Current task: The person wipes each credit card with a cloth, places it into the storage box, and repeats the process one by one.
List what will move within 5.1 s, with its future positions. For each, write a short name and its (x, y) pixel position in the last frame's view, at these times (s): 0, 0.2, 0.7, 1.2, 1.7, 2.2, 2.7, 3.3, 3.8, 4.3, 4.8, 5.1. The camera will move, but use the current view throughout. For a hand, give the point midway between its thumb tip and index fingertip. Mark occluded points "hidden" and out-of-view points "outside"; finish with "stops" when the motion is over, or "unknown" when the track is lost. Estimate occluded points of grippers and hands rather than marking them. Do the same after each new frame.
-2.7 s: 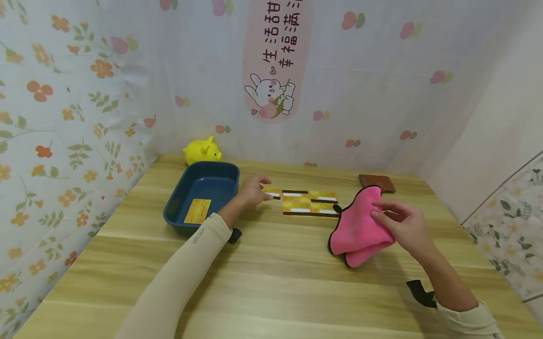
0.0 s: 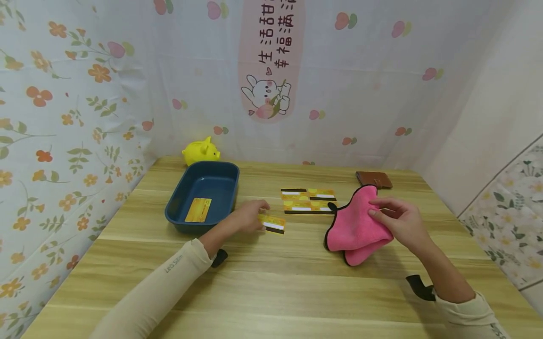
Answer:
pink cloth with black trim: (359, 227) (357, 227) (359, 227) (358, 228) (357, 229) (355, 231) (355, 231) (351, 232) (346, 232) (342, 233) (337, 234) (334, 235)
yellow credit card: (271, 223) (271, 224) (272, 224) (272, 227) (272, 227) (273, 227) (277, 224) (281, 218) (287, 217) (292, 216) (297, 215) (301, 214)
left hand: (269, 222) (268, 222) (266, 224) (265, 231) (266, 230) (269, 230) (275, 224) (279, 218) (285, 217) (289, 216) (295, 215) (299, 215)
right hand: (373, 208) (372, 208) (374, 209) (374, 210) (372, 210) (370, 212) (368, 213) (364, 213) (361, 211) (357, 212) (351, 212) (347, 213)

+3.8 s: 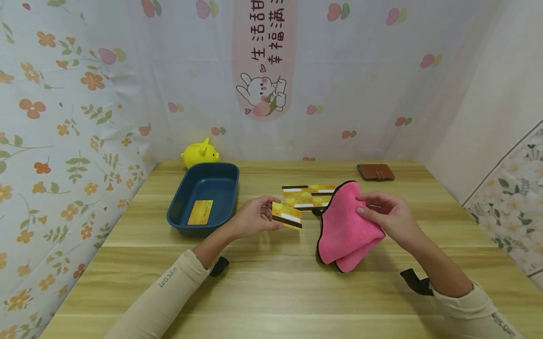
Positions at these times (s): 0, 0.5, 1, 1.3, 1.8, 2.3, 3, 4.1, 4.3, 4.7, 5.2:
pink cloth with black trim: (347, 228) (343, 229) (338, 230) (334, 232) (332, 233) (329, 235) (331, 241) (330, 244) (329, 244) (325, 241) (323, 243)
yellow credit card: (287, 215) (292, 214) (296, 212) (300, 212) (306, 210) (308, 210) (313, 214) (315, 208) (315, 208) (312, 211) hidden
left hand: (285, 215) (289, 214) (295, 213) (299, 212) (306, 212) (309, 209) (319, 216) (320, 210) (321, 211) (320, 211) (319, 217)
right hand: (361, 206) (357, 207) (351, 207) (347, 208) (342, 205) (339, 207) (334, 215) (334, 217) (332, 220) (327, 222) (325, 225)

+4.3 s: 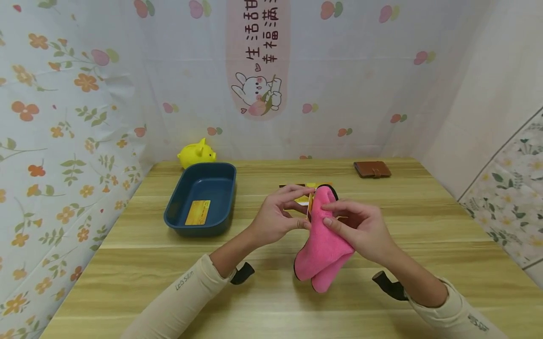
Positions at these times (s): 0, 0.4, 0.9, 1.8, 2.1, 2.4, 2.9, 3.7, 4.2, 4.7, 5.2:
pink cloth with black trim: (325, 241) (321, 239) (319, 241) (321, 235) (323, 231) (324, 230) (321, 228) stops
yellow credit card: (311, 206) (308, 209) hidden hidden (312, 216) (311, 211) (306, 202) (299, 189) (299, 190) (300, 195) (303, 197)
left hand: (317, 208) (316, 209) (315, 215) (317, 217) (320, 216) (317, 215) (307, 203) (295, 188) (290, 188) (291, 191) (294, 191)
right hand: (328, 217) (323, 220) (321, 222) (321, 214) (324, 208) (326, 207) (326, 207) (331, 205) (335, 203) stops

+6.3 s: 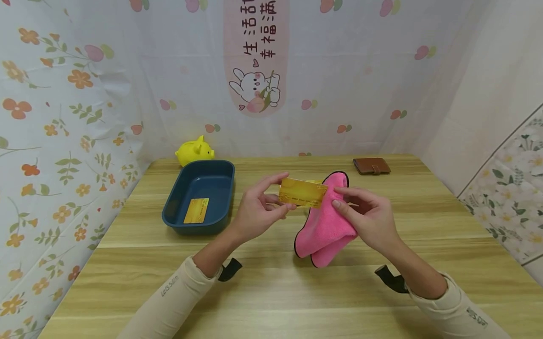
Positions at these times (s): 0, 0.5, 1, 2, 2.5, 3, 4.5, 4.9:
pink cloth with black trim: (327, 223) (328, 224) (324, 230) (325, 234) (321, 231) (321, 218) (311, 229) (311, 231)
yellow credit card: (302, 193) (303, 195) (318, 204) (312, 213) (306, 206) (302, 202) (300, 210) (302, 213)
left hand: (295, 192) (296, 197) (311, 212) (322, 213) (310, 208) (302, 200) (307, 209) (309, 213)
right hand: (339, 199) (340, 198) (329, 204) (328, 210) (327, 206) (325, 206) (311, 225) (312, 221)

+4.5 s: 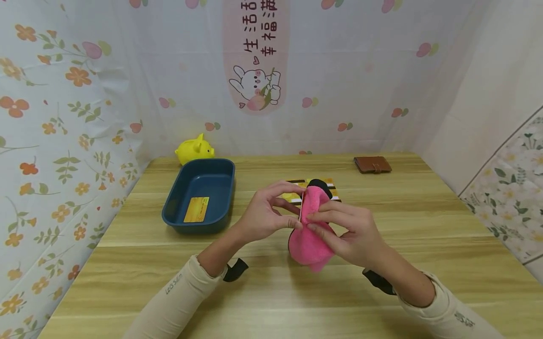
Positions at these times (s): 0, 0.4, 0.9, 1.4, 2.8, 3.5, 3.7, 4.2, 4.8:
pink cloth with black trim: (312, 229) (313, 231) (319, 222) (322, 225) (320, 225) (322, 223) (326, 221) (332, 221) (338, 223)
yellow credit card: (301, 209) (303, 213) (307, 214) (310, 214) (304, 203) (281, 192) (267, 189) (245, 185) (223, 180)
left hand: (308, 208) (310, 213) (315, 216) (315, 221) (300, 210) (277, 197) (263, 194) (240, 190) (217, 184)
right hand: (312, 225) (314, 221) (319, 212) (321, 207) (324, 209) (330, 206) (334, 204) (344, 201) (349, 203)

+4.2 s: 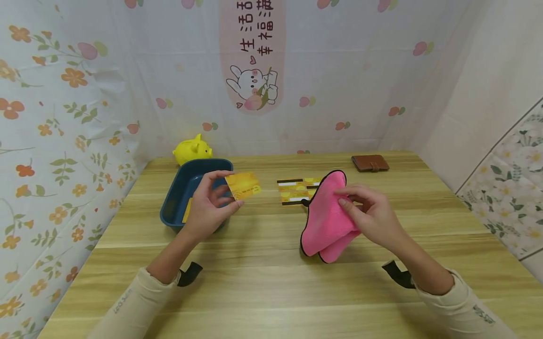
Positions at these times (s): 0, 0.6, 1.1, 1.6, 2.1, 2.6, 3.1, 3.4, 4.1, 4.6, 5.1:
yellow credit card: (243, 185) (221, 180) (207, 176) (205, 179) (203, 209) stops
left hand: (237, 190) (214, 184) (200, 180) (198, 181) (208, 183) (243, 186) (264, 188) (276, 194) (287, 195) stops

